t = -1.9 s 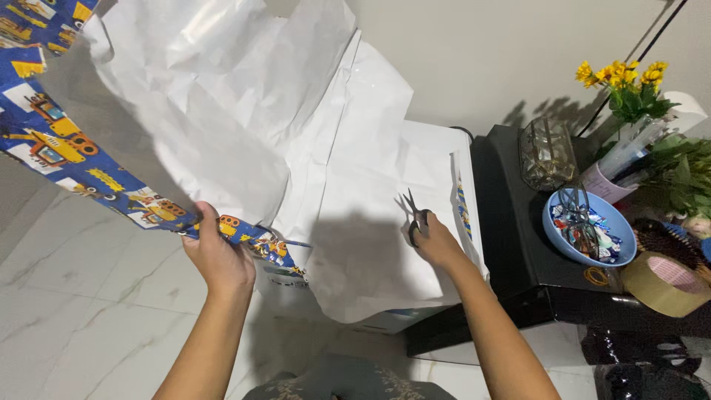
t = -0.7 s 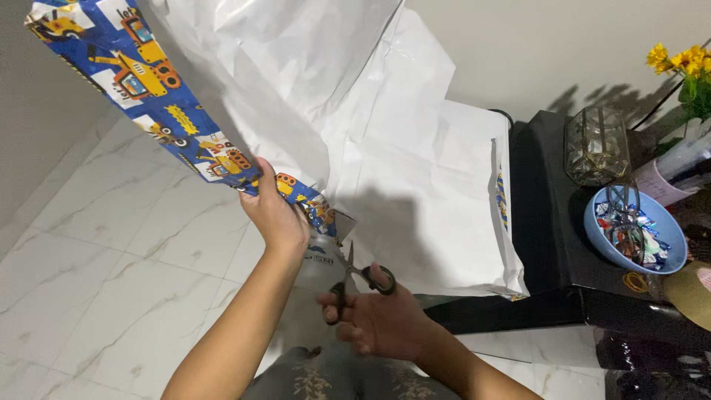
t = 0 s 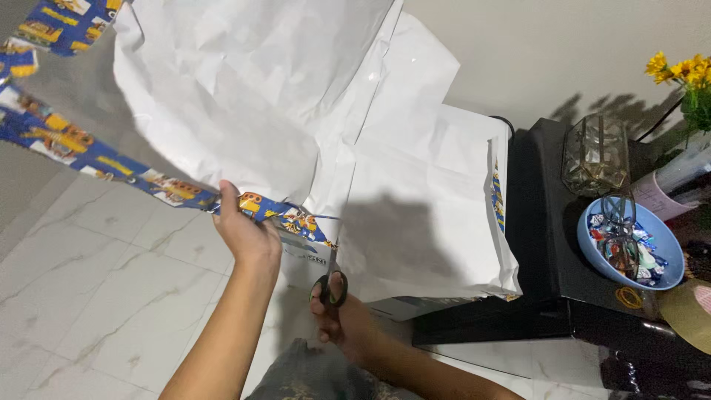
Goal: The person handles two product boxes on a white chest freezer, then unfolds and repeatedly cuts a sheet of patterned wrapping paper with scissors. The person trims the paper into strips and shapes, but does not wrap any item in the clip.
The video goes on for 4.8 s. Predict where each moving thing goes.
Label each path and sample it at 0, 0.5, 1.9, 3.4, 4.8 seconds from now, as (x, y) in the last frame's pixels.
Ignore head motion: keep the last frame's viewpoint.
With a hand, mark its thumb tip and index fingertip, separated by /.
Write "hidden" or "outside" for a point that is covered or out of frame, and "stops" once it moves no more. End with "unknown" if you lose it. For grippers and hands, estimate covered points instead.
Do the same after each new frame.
blue truck-patterned wrapping paper: (306, 150) (298, 159) (413, 217) (448, 216) (484, 89)
black-handled scissors: (332, 276) (333, 279) (501, 309) (563, 338) outside
left hand: (223, 186)/(233, 192) (221, 210)/(213, 208) (327, 236)/(324, 219) (432, 180)/(431, 180) (337, 86)/(347, 94)
right hand: (341, 270)/(316, 299) (333, 284)/(325, 313) (493, 295)/(498, 291) (536, 334)/(543, 320) outside

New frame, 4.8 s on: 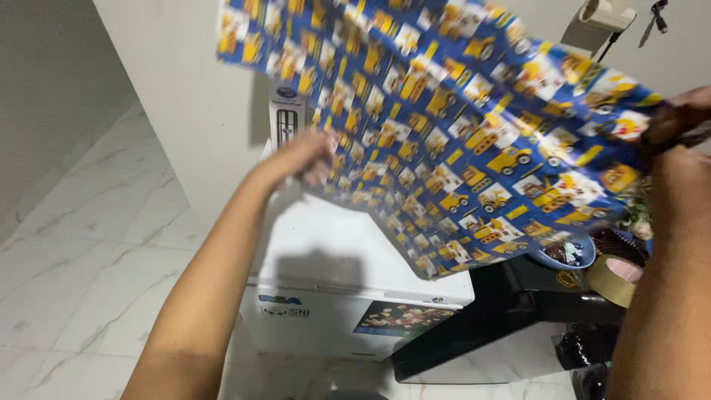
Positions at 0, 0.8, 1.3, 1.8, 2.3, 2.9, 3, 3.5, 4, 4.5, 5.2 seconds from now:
blue truck-patterned wrapping paper: (444, 128) (344, 113) (366, 159) (365, 170) (354, 158) (333, 171) (327, 174) (321, 189) (331, 191) (340, 190) (337, 224)
black-handled scissors: (678, 136) (564, 179) (544, 159) (539, 163) (529, 107) (542, 159) (527, 185) (531, 192) (528, 201) (526, 216) (488, 225)
left hand: (331, 136)/(332, 142) (352, 150)/(384, 153) (193, 173)/(184, 164) (191, 147)/(215, 162) (186, 146)/(206, 149) (154, 145)/(165, 167) (145, 150)/(152, 168) (141, 152)/(143, 169) (116, 171)/(121, 165) (150, 199)/(150, 196) (391, 189)/(392, 166)
right hand: (644, 123)/(674, 118) (552, 159)/(574, 158) (536, 170)/(547, 154) (536, 163)/(546, 161) (527, 122)/(542, 111) (519, 155)/(530, 158) (516, 177)/(515, 186) (507, 193)/(520, 185) (511, 199)/(527, 192) (511, 210)/(528, 206) (460, 229)/(474, 221)

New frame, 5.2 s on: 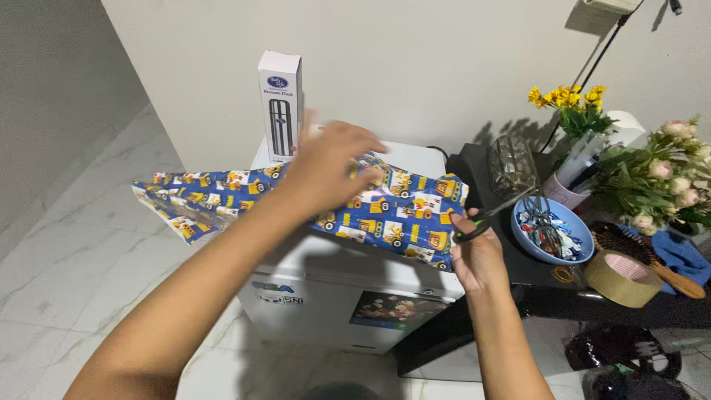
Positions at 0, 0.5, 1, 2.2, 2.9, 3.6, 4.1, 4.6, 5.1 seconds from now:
blue truck-patterned wrapping paper: (328, 213) (328, 219) (340, 235) (331, 229) (317, 224) (317, 223) (316, 226) (316, 224) (310, 217)
black-handled scissors: (487, 217) (536, 218) (503, 286) (484, 292) (471, 280) (483, 280) (476, 283) (463, 271) (458, 272)
left hand: (378, 178)/(379, 154) (427, 201)/(422, 196) (416, 217)/(408, 216) (406, 199)/(401, 197) (410, 192)/(405, 184) (416, 188)/(414, 182) (418, 190)/(413, 184) (419, 192)/(418, 186) (417, 197)/(416, 194)
right hand: (457, 221)/(473, 213) (524, 234)/(504, 213) (504, 306)/(489, 303) (497, 315)/(481, 275) (471, 303)/(489, 276) (487, 314)/(525, 296) (472, 308)/(508, 293) (462, 296)/(472, 269) (460, 291)/(467, 285)

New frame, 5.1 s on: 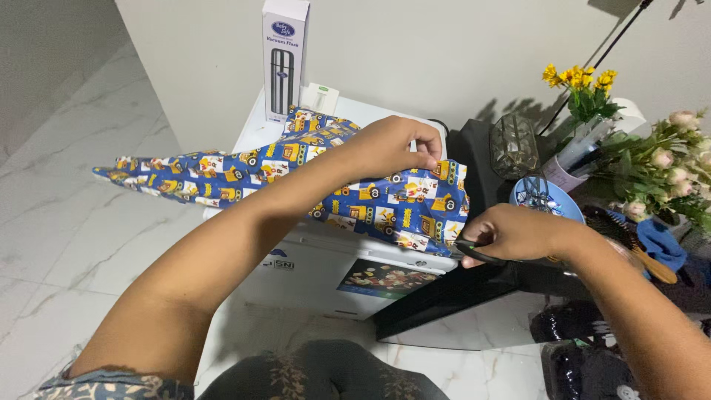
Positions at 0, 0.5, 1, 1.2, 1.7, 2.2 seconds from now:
blue truck-patterned wrapping paper: (317, 180) (319, 179) (318, 178) (318, 176) (315, 183) (315, 160)
black-handled scissors: (464, 247) (457, 249) (451, 249) (454, 247) (454, 244) (466, 219)
left hand: (433, 166)/(431, 163) (432, 168)/(431, 164) (433, 168)/(430, 166) (428, 171)/(428, 160) (315, 154)/(308, 145) (330, 119)/(325, 115)
right hand: (466, 266)/(472, 260) (447, 260)/(452, 253) (433, 259)/(416, 231) (432, 257)/(416, 227) (434, 255)/(416, 232) (479, 239)/(488, 220)

